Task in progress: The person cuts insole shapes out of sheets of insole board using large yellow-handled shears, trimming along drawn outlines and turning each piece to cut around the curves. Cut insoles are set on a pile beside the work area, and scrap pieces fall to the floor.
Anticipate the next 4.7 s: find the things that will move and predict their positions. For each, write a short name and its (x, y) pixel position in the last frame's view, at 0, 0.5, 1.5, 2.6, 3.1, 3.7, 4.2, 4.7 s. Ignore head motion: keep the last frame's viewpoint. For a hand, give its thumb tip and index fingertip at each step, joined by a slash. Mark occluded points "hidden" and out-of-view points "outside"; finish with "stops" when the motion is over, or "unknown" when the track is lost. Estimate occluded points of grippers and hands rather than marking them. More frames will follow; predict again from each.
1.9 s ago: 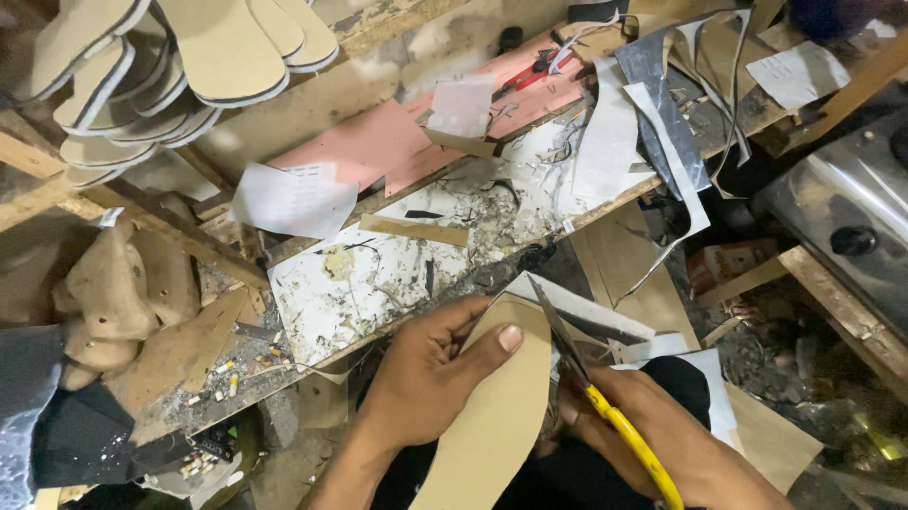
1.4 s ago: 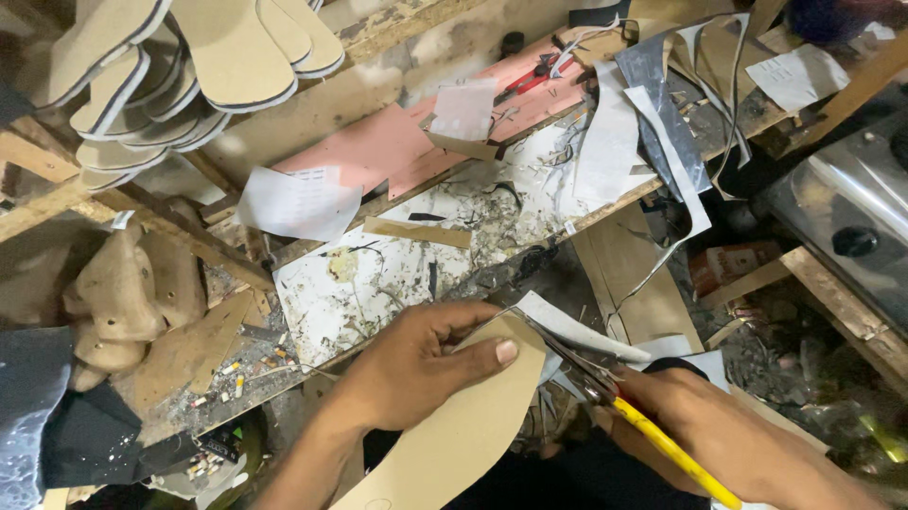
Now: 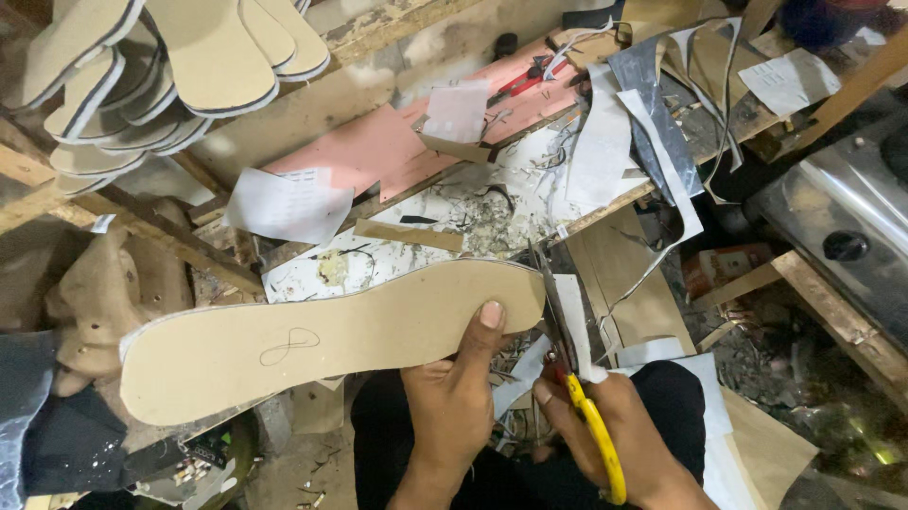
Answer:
yellow and red handled shears: (569, 371) (583, 374) (615, 352) (578, 390) (602, 361) (553, 392) (554, 398) (602, 383)
tan cut insole: (333, 337) (337, 322) (445, 279) (463, 441) (461, 255) (409, 321) (382, 297) (488, 262)
left hand: (492, 308)/(497, 295) (503, 319)/(507, 307) (520, 360)/(520, 306) (515, 382)/(526, 371) (398, 297)/(371, 277) (489, 340)/(474, 320) (481, 340)/(467, 315) (474, 351)/(459, 312)
right hand: (538, 391)/(530, 377) (549, 399)/(543, 393) (580, 377)/(576, 382) (572, 461)/(586, 369) (581, 413)/(603, 365) (548, 446)/(561, 368) (558, 455)/(566, 376) (583, 431)/(598, 383)

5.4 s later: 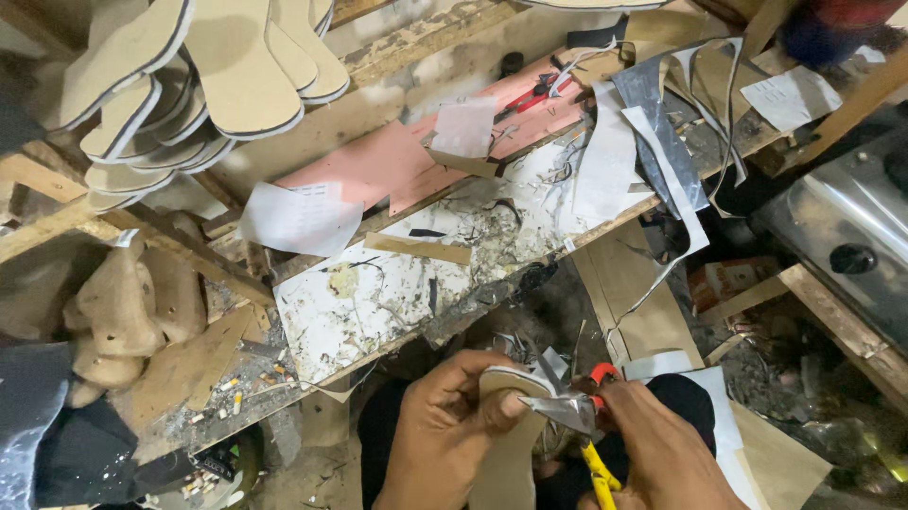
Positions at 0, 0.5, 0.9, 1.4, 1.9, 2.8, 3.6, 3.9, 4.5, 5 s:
yellow and red handled shears: (582, 421) (591, 425) (612, 407) (628, 432) (595, 440) (598, 377) (591, 398) (580, 411) (569, 417) (578, 432)
tan cut insole: (505, 456) (488, 454) (533, 448) (532, 434) (520, 447) (490, 436) (419, 279) (382, 340) (418, 361) (349, 330)
left hand: (520, 398)/(517, 376) (520, 409)/(515, 383) (502, 381)/(487, 354) (489, 347)/(471, 311) (517, 359)/(537, 356) (524, 394)/(519, 386) (514, 357)/(488, 330) (505, 353)/(482, 330) (513, 380)/(507, 360) (500, 395)/(479, 364)
right hand: (600, 484)/(608, 386) (596, 483)/(611, 397) (610, 463)/(623, 377) (619, 450)/(613, 411) (561, 470)/(566, 434) (642, 422)/(638, 360) (567, 423)/(576, 394) (553, 422)/(563, 393) (546, 457)/(579, 378) (602, 455)/(600, 423)

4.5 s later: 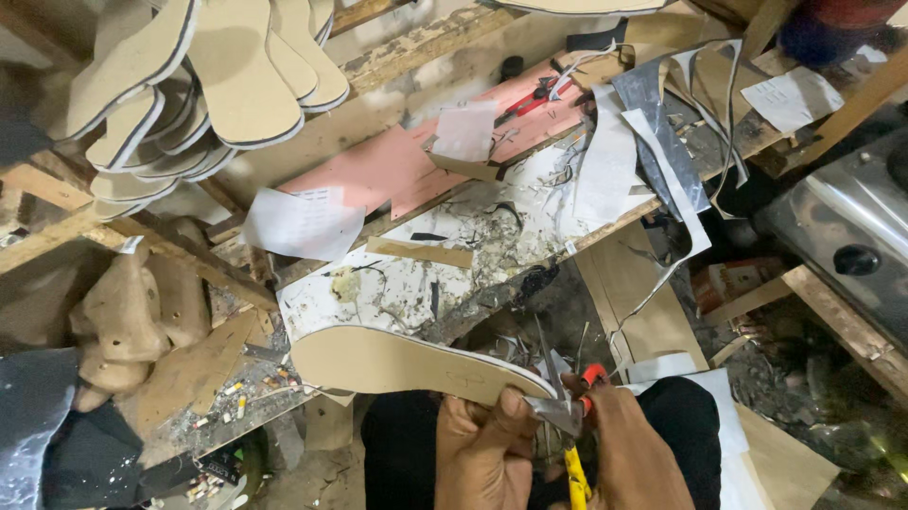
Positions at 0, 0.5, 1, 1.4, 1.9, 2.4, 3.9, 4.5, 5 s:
yellow and red handled shears: (570, 421) (581, 436) (603, 415) (606, 423) (579, 424) (610, 394) (633, 426) (617, 456) (626, 451)
tan cut insole: (418, 366) (350, 334) (377, 313) (384, 380) (383, 330) (495, 443) (509, 448) (520, 440) (473, 430)
left hand: (514, 384)/(507, 363) (501, 399)/(480, 368) (502, 373)/(480, 347) (519, 365)/(502, 350) (520, 360)/(507, 346) (490, 350)/(481, 313) (543, 403)/(538, 384) (537, 453)/(546, 432) (498, 440)/(521, 406)
right hand: (548, 461)/(580, 381) (605, 459)/(603, 426) (600, 456)/(604, 411) (559, 446)/(570, 424) (550, 449)/(565, 425) (595, 430)/(610, 387) (650, 476)/(667, 386) (651, 468)/(651, 420) (681, 477)/(682, 440)

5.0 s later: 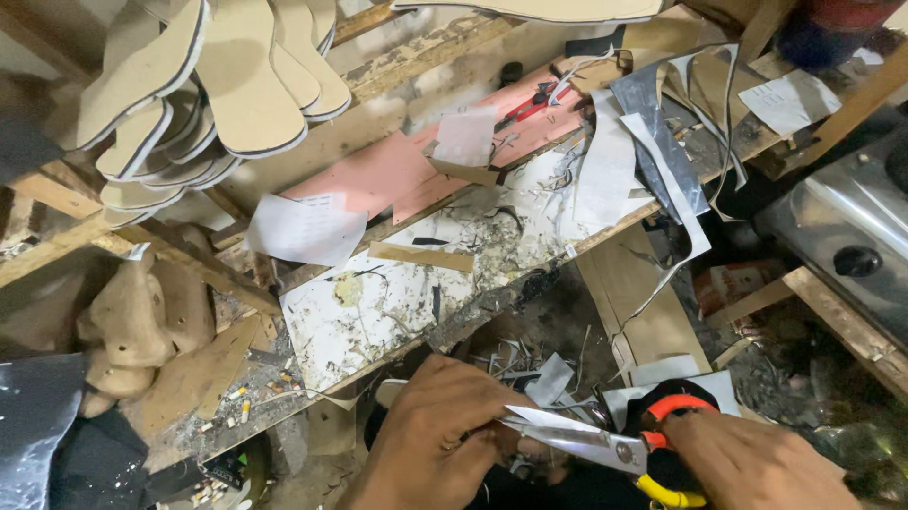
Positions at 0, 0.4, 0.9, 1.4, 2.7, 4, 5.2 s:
yellow and red handled shears: (629, 453) (662, 408) (617, 426) (585, 444) (613, 453) (615, 393) (646, 405)
tan cut insole: (475, 432) (457, 430) (416, 309) (429, 378) (542, 443) (517, 441) (504, 430)
left hand: (501, 442)/(523, 408) (497, 369)/(485, 340) (514, 373)/(498, 350) (550, 385)/(536, 370) (542, 367)/(521, 323) (506, 355)/(505, 343) (521, 376)/(507, 359)
right hand: (683, 478)/(684, 442) (699, 464)/(715, 410) (613, 481)/(622, 418) (580, 443)/(558, 435) (570, 483)/(577, 427) (610, 426)/(616, 373) (611, 434)/(622, 393)

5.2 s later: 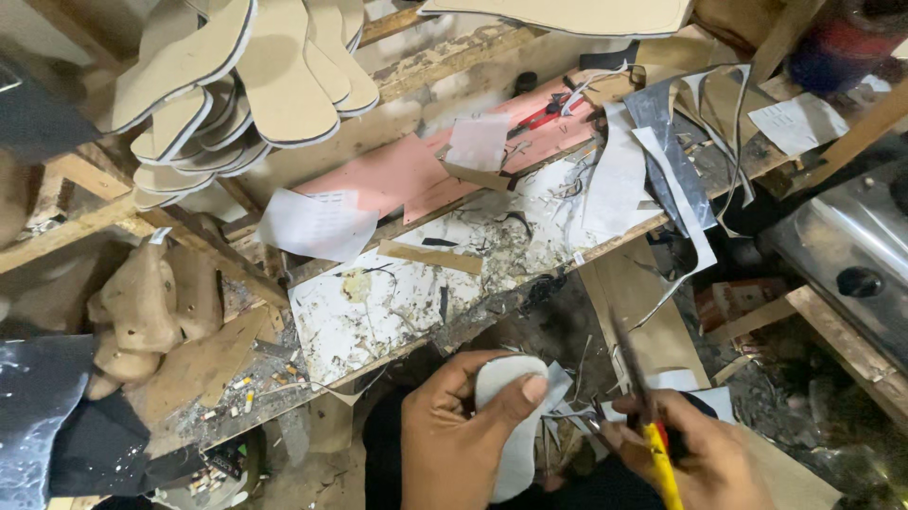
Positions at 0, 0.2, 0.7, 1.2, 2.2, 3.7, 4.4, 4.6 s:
yellow and red handled shears: (648, 414) (672, 391) (660, 388) (620, 393) (682, 379) (777, 167) (717, 214) (687, 351)
tan cut insole: (511, 428) (486, 397) (508, 372) (531, 376) (509, 142) outside (220, 80) (220, 80)
insole board sheet with drawn outlines: (575, 13) (575, 13) (575, 13) (575, 13) (575, 13) (575, 13) (643, 71) (602, 243)
left hand: (530, 375)/(516, 358) (408, 323)/(391, 292) (445, 364)/(390, 317) (501, 371)/(503, 363) (460, 287)/(461, 238) (226, 116)/(237, 43) (490, 321)/(471, 274) (547, 282)/(540, 256)
right hand: (613, 441)/(625, 400) (629, 420)/(642, 396) (597, 422)/(613, 395) (581, 421)/(588, 383) (614, 372)/(623, 364) (711, 173)/(672, 202) (614, 230)/(628, 205) (601, 380)/(605, 346)

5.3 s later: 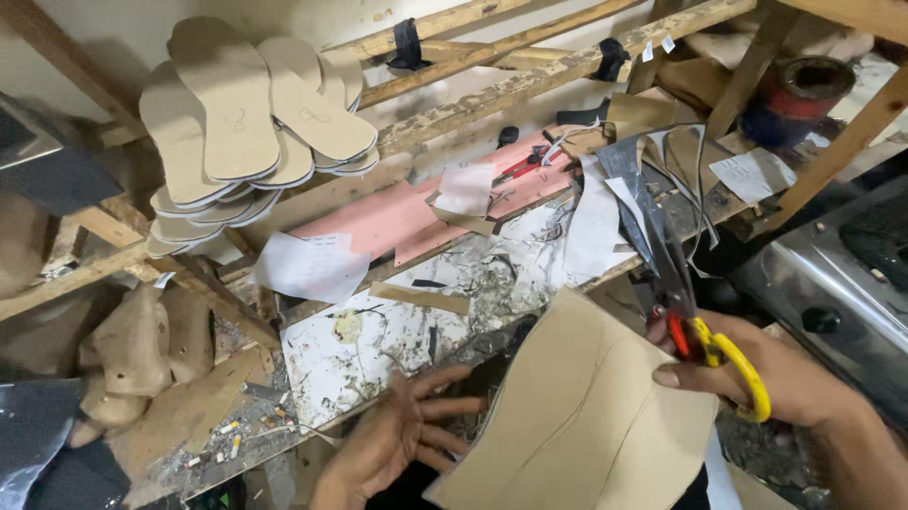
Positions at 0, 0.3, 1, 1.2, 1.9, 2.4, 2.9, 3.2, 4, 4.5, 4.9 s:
yellow and red handled shears: (685, 315) (655, 278) (583, 506) (585, 502) (592, 501) (590, 487) (589, 489) (588, 480) (590, 508) (579, 487) (584, 487)
insole board sheet with drawn outlines: (589, 418) (542, 393) (438, 328) (438, 329) (432, 338) (451, 350) (454, 352) (466, 361) (452, 378) (473, 382) (472, 383)
left hand: (403, 380)/(460, 371) (484, 422)/(485, 402) (460, 399)/(426, 364) (468, 408)/(421, 370) (473, 425)/(417, 384) (483, 434)/(430, 390) (478, 431)/(426, 390) (487, 436)/(432, 397) (456, 424)/(444, 393) (469, 436)/(444, 388) (470, 436)/(446, 392)
right hand: (659, 373)/(665, 344) (646, 348)/(668, 309) (552, 509)/(552, 487) outside/(551, 484) outside/(571, 496) outside/(565, 491) outside/(571, 477) (576, 508)/(567, 472) outside/(573, 497) outside/(565, 484) outside/(570, 490)

